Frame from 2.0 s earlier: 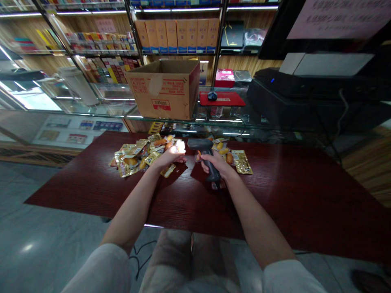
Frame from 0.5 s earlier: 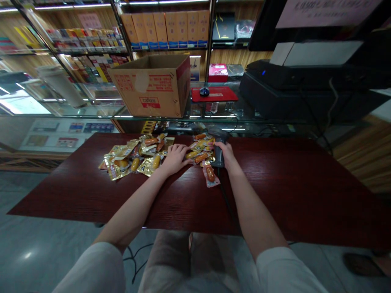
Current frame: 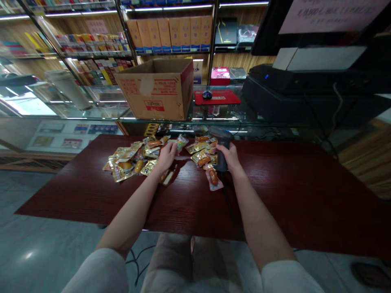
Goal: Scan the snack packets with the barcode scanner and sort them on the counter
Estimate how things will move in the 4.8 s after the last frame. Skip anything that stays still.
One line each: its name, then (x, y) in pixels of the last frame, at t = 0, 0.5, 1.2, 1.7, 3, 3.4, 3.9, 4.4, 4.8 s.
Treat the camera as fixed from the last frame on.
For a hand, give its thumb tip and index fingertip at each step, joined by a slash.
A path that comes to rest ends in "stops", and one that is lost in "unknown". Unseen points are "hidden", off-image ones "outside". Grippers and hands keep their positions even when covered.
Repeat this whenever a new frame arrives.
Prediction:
black barcode scanner: (223, 148) (204, 152) (206, 153) (225, 150) (204, 155) (207, 154) (230, 150) stops
clear yellow snack packet: (181, 144) (176, 143) (170, 141) hidden hidden hidden hidden hidden hidden
gold foil snack packet: (195, 147) (195, 147) (195, 147) (195, 147) (179, 145) (174, 141) (157, 140) hidden hidden
left hand: (177, 144)/(179, 147) (180, 147)/(178, 145) (170, 146)/(169, 139) (177, 146)/(174, 136) (175, 150)/(177, 151) (169, 146)/(172, 141) (159, 146)/(157, 138) (201, 155)/(198, 150) (195, 152)/(193, 146)
right hand: (216, 145)/(216, 143) (197, 153)/(198, 151) (200, 153)/(200, 153) (221, 144)/(219, 146) (196, 155)/(196, 153) (200, 152)/(200, 152) (225, 142)/(222, 145) stops

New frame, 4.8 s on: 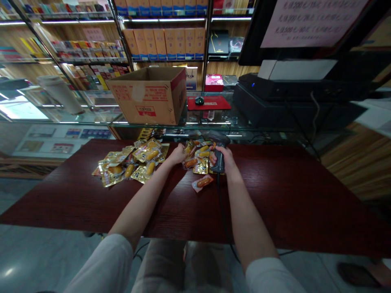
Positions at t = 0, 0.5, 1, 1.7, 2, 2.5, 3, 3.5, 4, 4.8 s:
black barcode scanner: (219, 155) (207, 152) (198, 157) (193, 160) (201, 156) (221, 156) (215, 154) (215, 153) (202, 152) (194, 157)
gold foil snack packet: (189, 150) (166, 146) (156, 146) (158, 146) (145, 140) hidden hidden hidden hidden hidden
clear orange snack packet: (190, 163) (190, 163) (190, 163) (190, 163) (190, 163) (190, 163) (188, 163) (185, 160) (166, 149) (166, 148)
left hand: (187, 156)/(185, 150) (167, 149)/(171, 143) (155, 138)/(161, 145) (159, 139)/(164, 142) (151, 141)/(145, 135) (146, 144)/(141, 139) (191, 169)/(189, 160) (187, 164)/(185, 161) (170, 148)/(172, 147) (170, 151)/(174, 144)
right hand: (215, 146)/(211, 148) (201, 152)/(200, 152) (193, 157)/(193, 155) (185, 161)/(187, 162) (195, 156)/(195, 156) (217, 150)/(212, 151) (210, 149)/(207, 149) (210, 149)/(208, 149) (196, 154)/(195, 152) (186, 158)/(188, 158)

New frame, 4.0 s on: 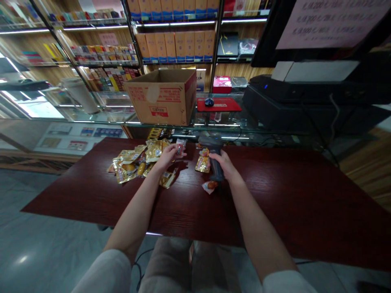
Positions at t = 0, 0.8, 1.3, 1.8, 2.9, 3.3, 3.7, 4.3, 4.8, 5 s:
black barcode scanner: (214, 153) (206, 157) (214, 154) (229, 156) (233, 158) (221, 155) (212, 155) (209, 156) (227, 159) (230, 162)
gold foil snack packet: (203, 163) (203, 163) (203, 163) (203, 163) (201, 155) (186, 147) (178, 146) (180, 150) (150, 142) (150, 145)
left hand: (181, 148)/(183, 147) (181, 151)/(185, 144) (161, 146)/(160, 142) (160, 145)/(154, 139) (195, 161)/(192, 152) (177, 139)/(184, 148) (174, 146)/(181, 146) (178, 147)/(184, 148) (160, 147)/(154, 139) (157, 148)/(155, 143)
right hand: (208, 154)/(206, 153) (198, 158)/(200, 158) (209, 153)/(210, 152) (223, 148)/(223, 149) (225, 150)/(226, 151) (215, 152)/(214, 152) (206, 155)/(206, 155) (202, 157)/(203, 156) (219, 153)/(219, 153) (223, 155)/(222, 157)

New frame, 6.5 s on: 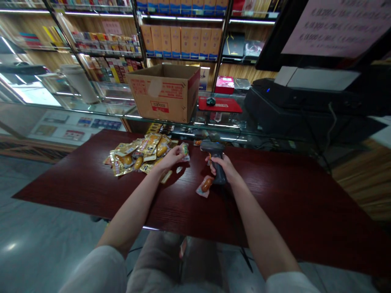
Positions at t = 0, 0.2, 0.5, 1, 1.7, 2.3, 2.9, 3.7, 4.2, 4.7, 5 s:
black barcode scanner: (216, 158) (214, 159) (211, 162) (213, 161) (236, 162) (234, 159) (218, 159) (215, 160) (224, 159) (239, 158) (241, 159)
clear yellow snack packet: (184, 151) (181, 148) (181, 147) (178, 142) hidden hidden hidden hidden hidden hidden hidden
clear orange snack packet: (198, 142) (198, 142) (198, 142) (198, 142) (198, 142) (201, 142) (183, 149) (188, 153) hidden hidden hidden
left hand: (187, 154)/(185, 149) (184, 152)/(181, 146) (184, 150)/(180, 145) (180, 146)/(180, 139) (166, 141)/(166, 134) (200, 143)/(199, 143) (187, 149)/(186, 145) (189, 156)/(192, 155) (154, 140)/(154, 133) (184, 144)/(185, 138) (206, 155)/(211, 148)
right hand: (210, 158)/(209, 159) (208, 160)/(207, 161) (204, 164)/(203, 164) (206, 163)/(206, 163) (227, 155)/(228, 156) (226, 154)/(227, 155) (212, 160)/(212, 160) (208, 161)/(209, 161) (217, 156)/(215, 157) (233, 152)/(233, 152) (235, 152)/(235, 151)

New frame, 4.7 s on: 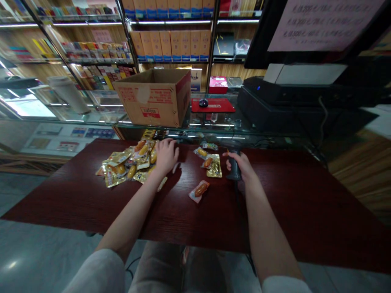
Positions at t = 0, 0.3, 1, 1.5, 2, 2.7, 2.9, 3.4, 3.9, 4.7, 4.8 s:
black barcode scanner: (233, 160) (235, 160) (211, 162) (204, 167) (231, 163) (235, 161) (234, 162) (223, 162) (207, 166) (224, 165) (227, 165)
clear yellow snack packet: (201, 152) (204, 152) (182, 152) (174, 153) hidden hidden hidden hidden hidden hidden hidden
greenish clear snack packet: (210, 146) (210, 146) (210, 146) (210, 146) (210, 146) (212, 147) (210, 146) (191, 146) (183, 154) hidden hidden
left hand: (177, 148)/(178, 142) (201, 157)/(206, 150) (179, 144)/(185, 147) (174, 145)/(177, 146) (147, 146)/(146, 138) (209, 148)/(209, 143) (208, 149)/(207, 146) (194, 149)/(189, 144) (184, 157)/(185, 151) (148, 145)/(143, 142) (147, 146)/(141, 143)
right hand: (227, 153)/(228, 153) (229, 153)/(230, 153) (205, 163)/(205, 162) (196, 169)/(199, 170) (222, 157)/(223, 157) (228, 155)/(228, 155) (227, 155)/(227, 155) (215, 157)/(214, 159) (200, 167)/(201, 167) (215, 159)/(215, 160) (218, 158)/(218, 158)

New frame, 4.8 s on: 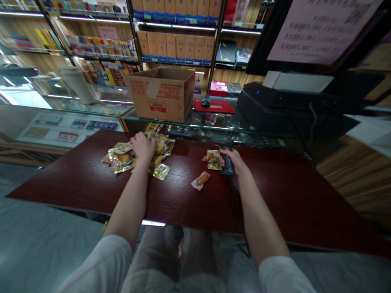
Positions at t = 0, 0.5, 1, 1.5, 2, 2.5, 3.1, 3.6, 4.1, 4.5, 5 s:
black barcode scanner: (227, 158) (234, 157) (235, 155) (211, 157) (209, 158) (211, 156) (209, 159) (218, 156) (210, 159) (211, 157) (223, 157)
clear orange snack packet: (208, 156) (208, 156) (209, 149) (181, 148) (183, 150) (178, 144) hidden hidden hidden hidden hidden
clear orange sausage packet: (202, 180) (202, 180) (202, 180) (202, 180) (202, 180) (200, 179) (188, 161) (184, 147) (181, 146) (178, 142) hidden
left hand: (152, 138)/(146, 135) (199, 148)/(195, 143) (209, 151)/(207, 152) (184, 145)/(181, 142) (186, 149)/(185, 145) (178, 146)/(182, 145) (180, 146)/(180, 146) (189, 149)/(187, 149) (183, 141)/(179, 141) (182, 142)/(182, 140) (186, 149)/(188, 144)
right hand: (219, 151)/(219, 152) (227, 149)/(227, 150) (229, 148)/(230, 148) (204, 157)/(206, 156) (202, 156)/(202, 158) (204, 155)/(204, 155) (201, 158)/(203, 158) (211, 151)/(211, 152) (202, 158)/(204, 156) (205, 156)/(206, 156) (216, 151)/(217, 153)

